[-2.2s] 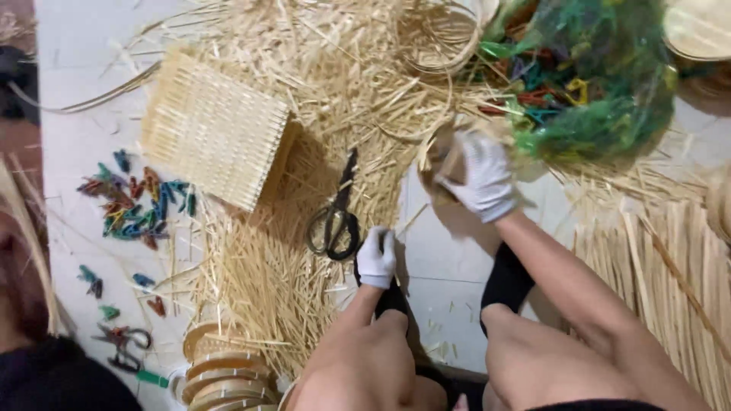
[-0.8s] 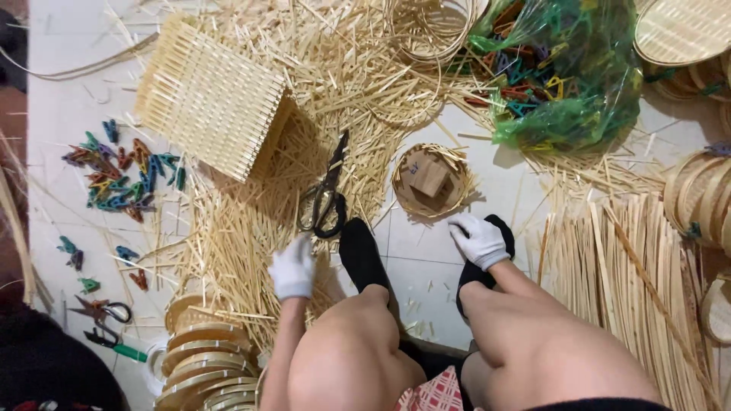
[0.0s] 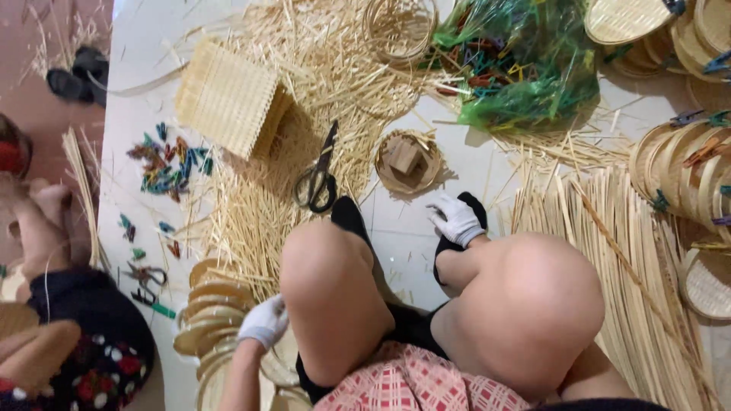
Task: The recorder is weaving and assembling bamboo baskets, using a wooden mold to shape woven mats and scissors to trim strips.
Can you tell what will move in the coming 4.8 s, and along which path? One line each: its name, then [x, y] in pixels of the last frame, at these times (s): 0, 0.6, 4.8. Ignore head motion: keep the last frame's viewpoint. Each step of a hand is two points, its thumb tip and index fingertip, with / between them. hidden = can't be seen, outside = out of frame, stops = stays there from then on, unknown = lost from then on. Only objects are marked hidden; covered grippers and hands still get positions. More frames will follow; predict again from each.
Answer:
left hand: [293, 311]/[286, 307] [275, 335]/[268, 331] [386, 239]/[379, 229]
right hand: [455, 192]/[456, 188] [554, 212]/[552, 205] [637, 128]/[640, 108]

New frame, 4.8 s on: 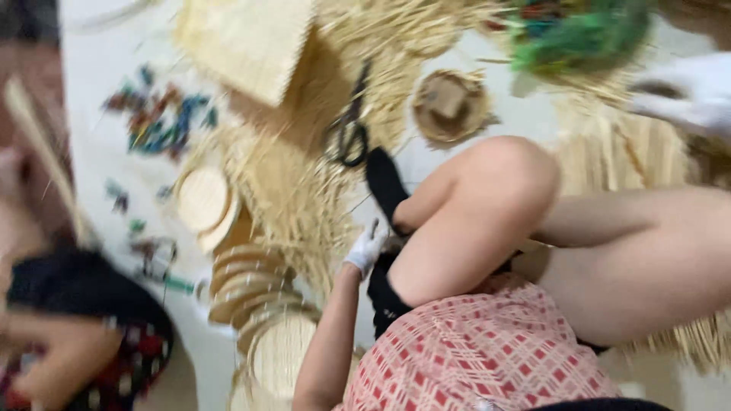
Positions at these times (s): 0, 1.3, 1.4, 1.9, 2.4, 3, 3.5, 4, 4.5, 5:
large black scissors: [352, 120] [351, 135] [355, 135] [348, 203] [364, 175] [389, 129] [430, 113] stops
round wooden mold with block handle: [448, 105] [448, 105] [448, 105] [453, 122] [440, 114] [480, 110] [488, 49] [475, 51] [465, 64] [461, 72]
round woven bamboo tray: [450, 113] [450, 113] [450, 113] [452, 128] [440, 129] [480, 122] [500, 60] [491, 58] [483, 68] [478, 75]
left hand: [385, 229]/[376, 219] [355, 165]/[335, 154] [358, 166]/[338, 154] [352, 225]/[339, 226] unknown
right hand: [659, 114]/[657, 92] [576, 109]/[579, 96] [584, 135]/[584, 124] [488, 144]/[481, 138] [464, 114]/[453, 112] [498, 115]/[494, 100] [502, 71]/[499, 52] [498, 74]/[495, 24] [479, 89]/[485, 42] [486, 92]/[485, 56]

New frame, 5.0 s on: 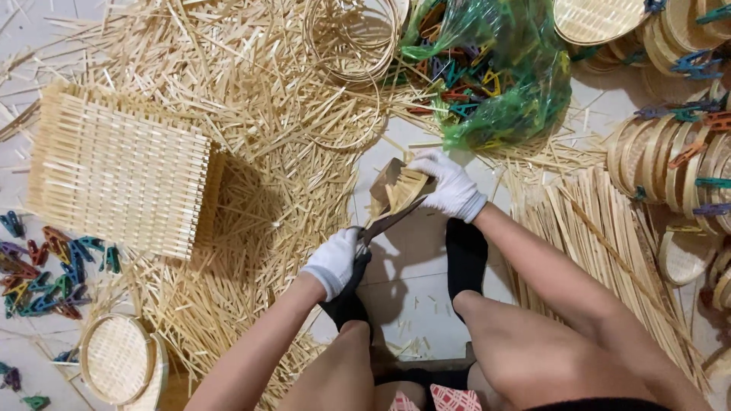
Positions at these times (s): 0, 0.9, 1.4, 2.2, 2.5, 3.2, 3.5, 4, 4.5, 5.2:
large black scissors: [368, 234] [366, 251] [361, 249] [353, 245] [356, 243] [354, 246] [363, 239] [361, 237] [363, 243] [367, 243]
round woven bamboo tray: [408, 190] [414, 187] [414, 192] [417, 181] [409, 187] [411, 192] [410, 199] [412, 194] [416, 197] [418, 203]
left hand: [366, 251]/[357, 236] [355, 266]/[347, 260] [359, 261]/[347, 256] [342, 263]/[332, 257] [341, 260]/[337, 249] [348, 265]/[334, 258] [363, 260]/[351, 240] [357, 258]/[348, 236] [354, 266]/[342, 252] [359, 259]/[348, 249]
right hand: [418, 200]/[410, 166] [414, 210]/[414, 151] [424, 202]/[419, 162] [408, 210]/[419, 148] [409, 208]/[408, 163] [413, 209]/[413, 170] [415, 209]/[409, 181] [415, 209]/[420, 175] [424, 207]/[423, 183] [421, 215]/[428, 186]

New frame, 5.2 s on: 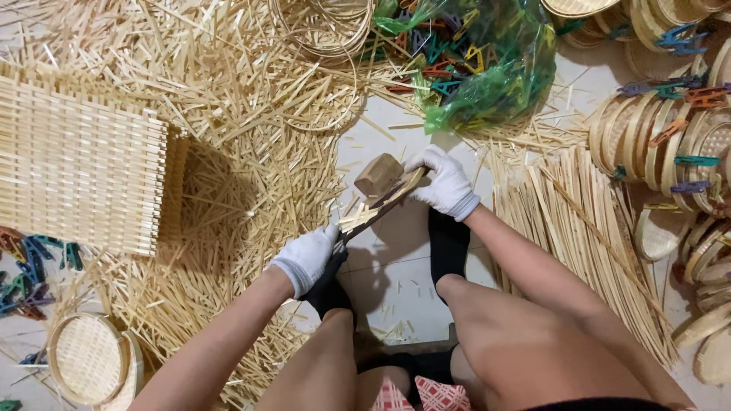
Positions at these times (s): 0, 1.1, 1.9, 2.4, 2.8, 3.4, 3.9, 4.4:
large black scissors: [343, 237] [260, 216] [273, 211] stops
round wooden mold with block handle: [379, 177] [400, 198] [374, 209] [368, 208] [378, 204] [357, 193] [245, 174] [245, 174]
round woven bamboo tray: [400, 188] [404, 210] [375, 206] [368, 205] [383, 200] [382, 218] [365, 208] [371, 214]
left hand: [340, 249]/[329, 239] [295, 241]/[287, 231] [340, 188]/[344, 182] [342, 182]/[349, 188] [368, 200]/[356, 173] [367, 206]/[351, 174] [314, 183]/[308, 165] [344, 193]/[339, 192]
right hand: [404, 200]/[409, 170] [419, 187]/[424, 158] [395, 187]/[390, 174] [385, 178]/[381, 179] [386, 169]/[384, 168] [389, 173]/[388, 170] [378, 173]/[378, 172] [366, 178]/[370, 175]

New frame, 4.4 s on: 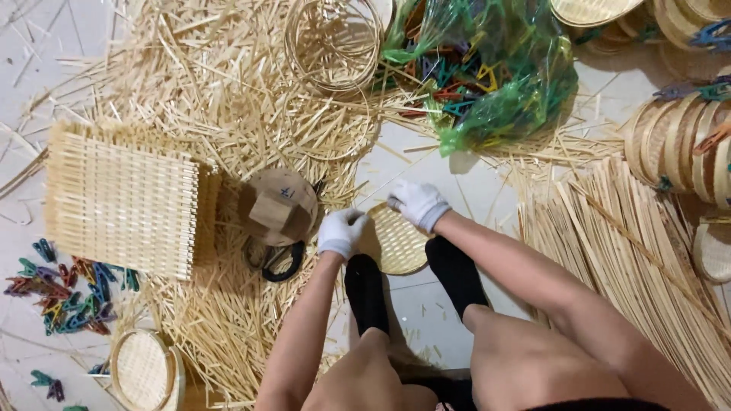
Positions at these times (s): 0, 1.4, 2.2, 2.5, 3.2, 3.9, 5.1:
right hand: [388, 202]/[392, 199] [390, 197]/[394, 196] [384, 200]/[384, 198] [392, 202]/[394, 199] [382, 201]/[385, 198] [393, 199]/[395, 196] [568, 211]/[568, 207]

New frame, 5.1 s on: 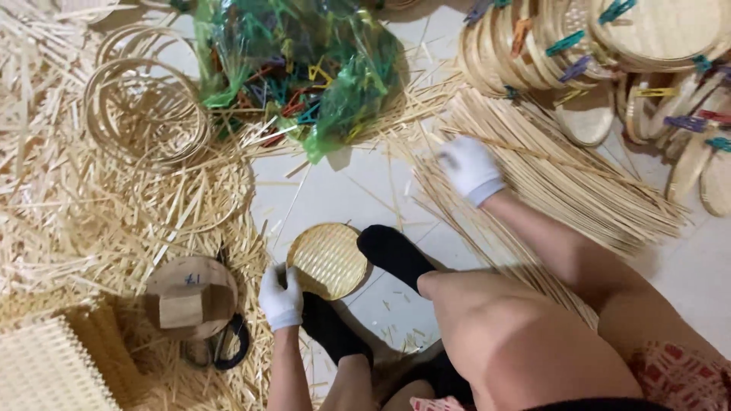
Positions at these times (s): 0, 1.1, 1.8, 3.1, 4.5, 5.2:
round woven bamboo tray: [329, 261] [314, 267] [316, 269] [318, 267] [319, 267] [311, 251]
long thin bamboo strip: [440, 194] [332, 171] [332, 168] [293, 241] [298, 238] [291, 222]
red clothespin: hidden hidden hidden hidden [297, 226] [270, 244]
left hand: [292, 268]/[286, 268] [279, 279]/[270, 270] [284, 283]/[274, 266] [283, 262]/[280, 253] [286, 256]/[287, 246] [276, 256]/[267, 253]
right hand: [441, 163]/[439, 159] [299, 234]/[298, 226] [301, 230]/[298, 226] [303, 239]/[301, 232] [302, 230]/[301, 219] [315, 224]/[310, 211]

